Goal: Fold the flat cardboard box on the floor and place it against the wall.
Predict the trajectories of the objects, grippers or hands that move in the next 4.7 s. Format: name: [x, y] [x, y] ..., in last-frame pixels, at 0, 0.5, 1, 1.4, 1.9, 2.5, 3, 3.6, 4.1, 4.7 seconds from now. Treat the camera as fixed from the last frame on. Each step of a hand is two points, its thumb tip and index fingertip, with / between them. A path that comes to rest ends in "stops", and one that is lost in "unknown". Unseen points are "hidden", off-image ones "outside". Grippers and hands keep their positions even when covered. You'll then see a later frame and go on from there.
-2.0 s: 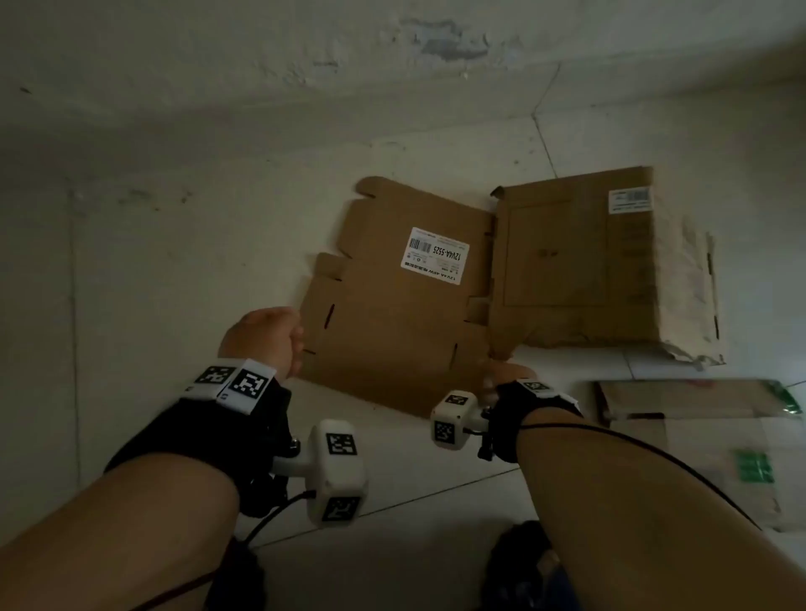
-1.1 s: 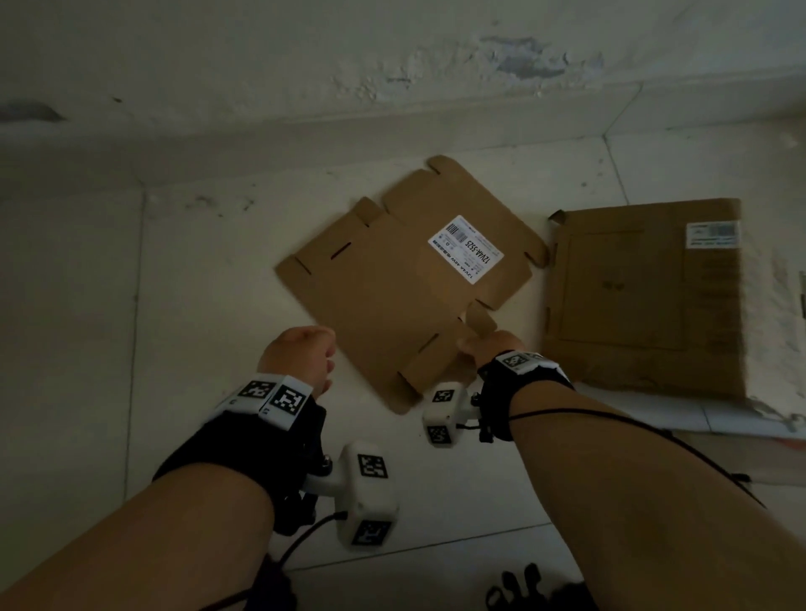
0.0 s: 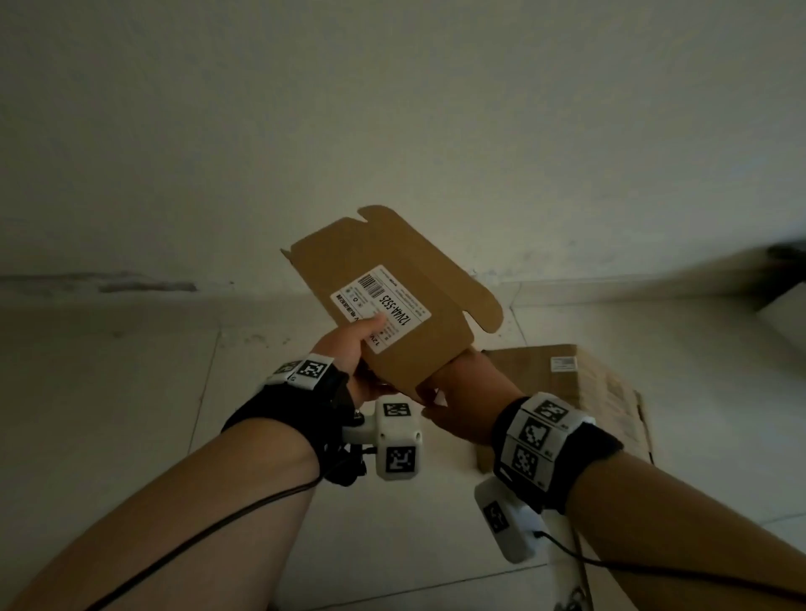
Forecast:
small cardboard box with white barcode label: [388, 290] [349, 285] [349, 278] [368, 267] [386, 271] [354, 282] [348, 267] [355, 298] [355, 338] [349, 344]
left hand: [388, 317]/[396, 328] [358, 318]/[354, 311] [351, 291]/[358, 301] [362, 290]/[377, 303] [386, 301]/[395, 314] [361, 305]/[366, 308] [358, 303]/[363, 304] [296, 323]/[299, 329] [312, 348]/[308, 351] [326, 360]/[326, 360]
right hand: [419, 407]/[420, 402] [434, 369]/[450, 341] [424, 334]/[419, 360] [372, 393]/[386, 335] [398, 392]/[395, 351] [432, 343]/[439, 342] [400, 351]/[404, 350] [412, 336]/[407, 328] [399, 364]/[396, 357] [410, 379]/[426, 369]

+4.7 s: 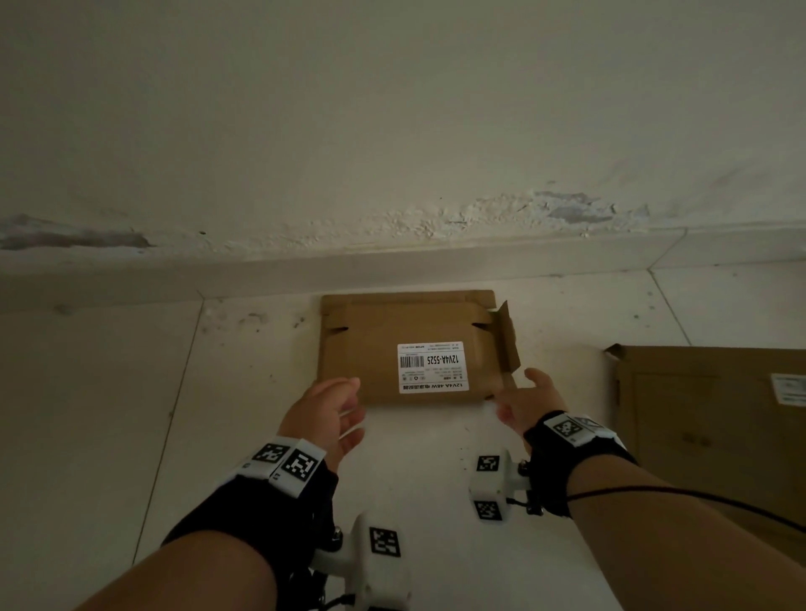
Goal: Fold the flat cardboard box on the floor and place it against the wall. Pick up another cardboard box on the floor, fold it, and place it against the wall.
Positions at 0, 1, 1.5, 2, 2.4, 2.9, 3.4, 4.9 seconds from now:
torn cardboard box with black printed text: [718, 428] [718, 428] [767, 458] outside [793, 129] [690, 216] [730, 236] [804, 317]
left hand: [358, 383]/[358, 384] [612, 414]/[629, 426] [667, 421]/[690, 438] outside unknown

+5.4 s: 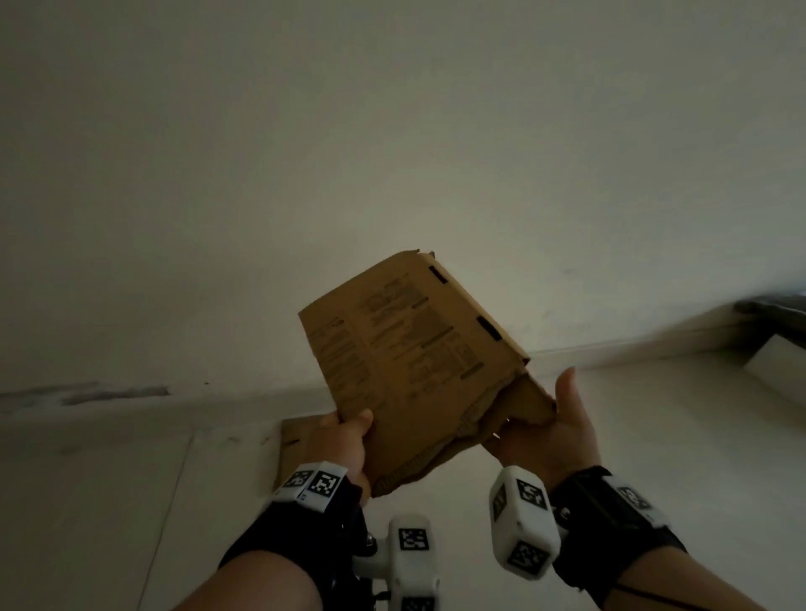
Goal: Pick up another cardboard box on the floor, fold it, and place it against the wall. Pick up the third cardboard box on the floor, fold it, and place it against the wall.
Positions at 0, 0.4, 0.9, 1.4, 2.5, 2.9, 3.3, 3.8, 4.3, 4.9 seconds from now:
torn cardboard box with black printed text: [409, 365] [390, 363] [361, 415] [350, 458] [347, 439] stops
left hand: [369, 401]/[363, 397] [380, 425]/[372, 413] [271, 442]/[255, 435] [281, 492]/[277, 490] [314, 485]/[288, 473] [323, 476]/[302, 462] [399, 451]/[387, 432] [531, 514]/[518, 484] [529, 527]/[519, 503] [531, 549]/[525, 528]
right hand: [569, 373]/[484, 360] [445, 402]/[443, 375] [426, 424]/[418, 401] [407, 463]/[409, 462] [392, 476]/[413, 458] [411, 472]/[424, 452] [527, 476]/[537, 455] outside outside outside

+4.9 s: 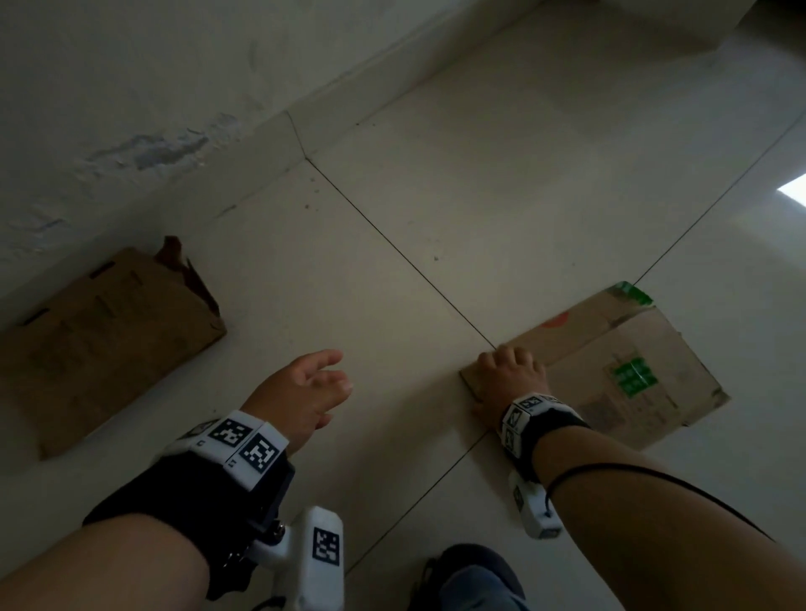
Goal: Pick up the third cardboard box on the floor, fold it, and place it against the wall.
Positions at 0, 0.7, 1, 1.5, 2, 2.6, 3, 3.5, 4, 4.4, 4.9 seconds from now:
cardboard box with green tape: [602, 372] [574, 328] [444, 300] outside hidden outside outside hidden hidden hidden outside
left hand: [346, 379]/[343, 350] [318, 376]/[317, 345] [288, 388]/[284, 342] outside unknown
right hand: [474, 404]/[482, 358] [464, 288]/[471, 279] [448, 176]/[459, 183] unknown

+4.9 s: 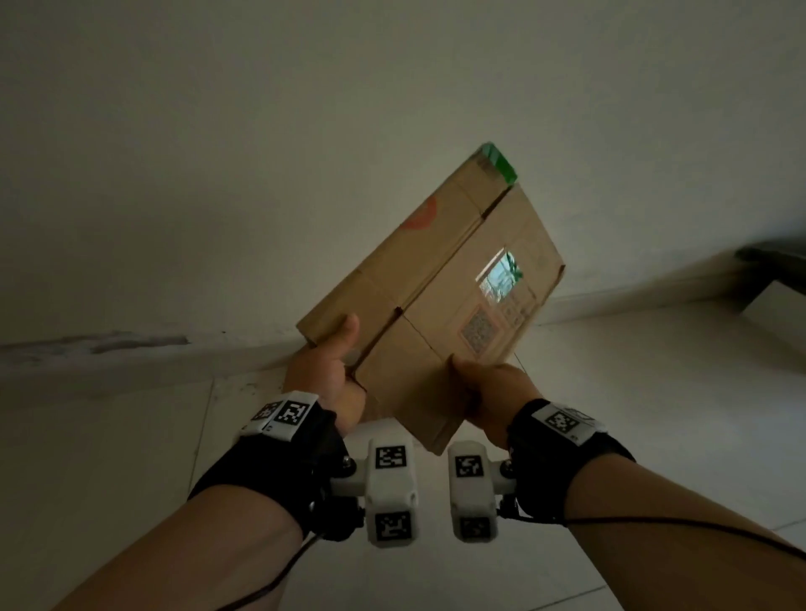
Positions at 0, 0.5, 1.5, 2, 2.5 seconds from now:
cardboard box with green tape: [438, 296] [426, 287] [383, 350] [381, 373] [365, 372]
left hand: [357, 314]/[365, 321] [335, 316]/[322, 352] [306, 350]/[302, 355] [316, 397]/[309, 393] [313, 405]/[289, 399]
right hand: [451, 361]/[455, 361] [462, 346]/[459, 322] [418, 356]/[409, 346] [384, 386]/[383, 388] [365, 382]/[364, 395]

